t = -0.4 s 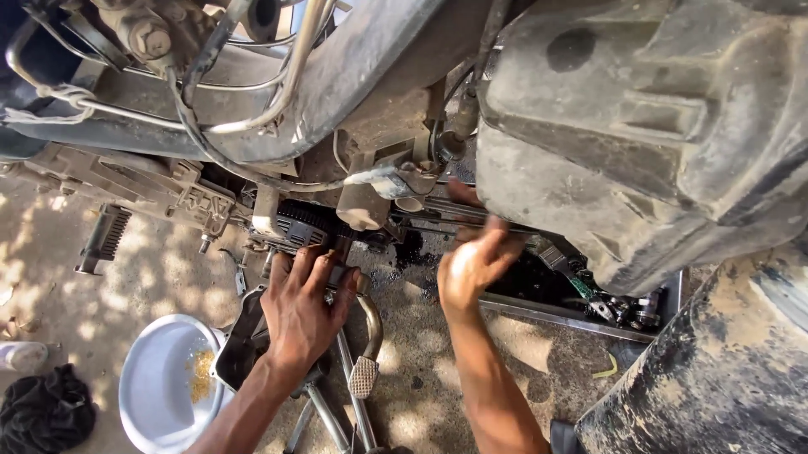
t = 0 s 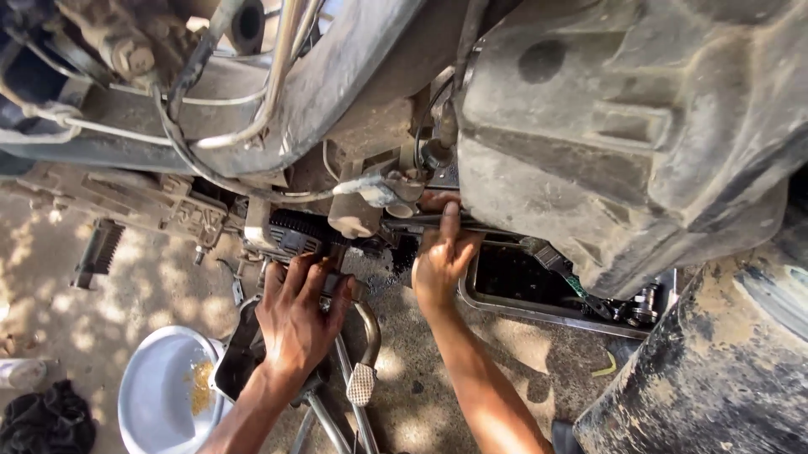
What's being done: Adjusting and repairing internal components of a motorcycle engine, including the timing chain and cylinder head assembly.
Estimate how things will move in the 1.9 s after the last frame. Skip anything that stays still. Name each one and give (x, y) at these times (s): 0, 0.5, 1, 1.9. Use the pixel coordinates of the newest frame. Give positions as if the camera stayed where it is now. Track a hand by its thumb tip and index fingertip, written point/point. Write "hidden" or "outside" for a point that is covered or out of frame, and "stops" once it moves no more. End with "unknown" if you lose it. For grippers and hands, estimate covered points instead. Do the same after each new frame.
long black timing chain guide: (465, 228) (464, 227) (471, 227) (517, 321)
left hand: (350, 278)/(333, 266) (352, 279)/(332, 268) (371, 297)/(349, 278) (500, 389)/(470, 337)
right hand: (438, 242)/(458, 214) (505, 231)/(490, 201) (519, 251)/(487, 215) (489, 370)/(485, 356)

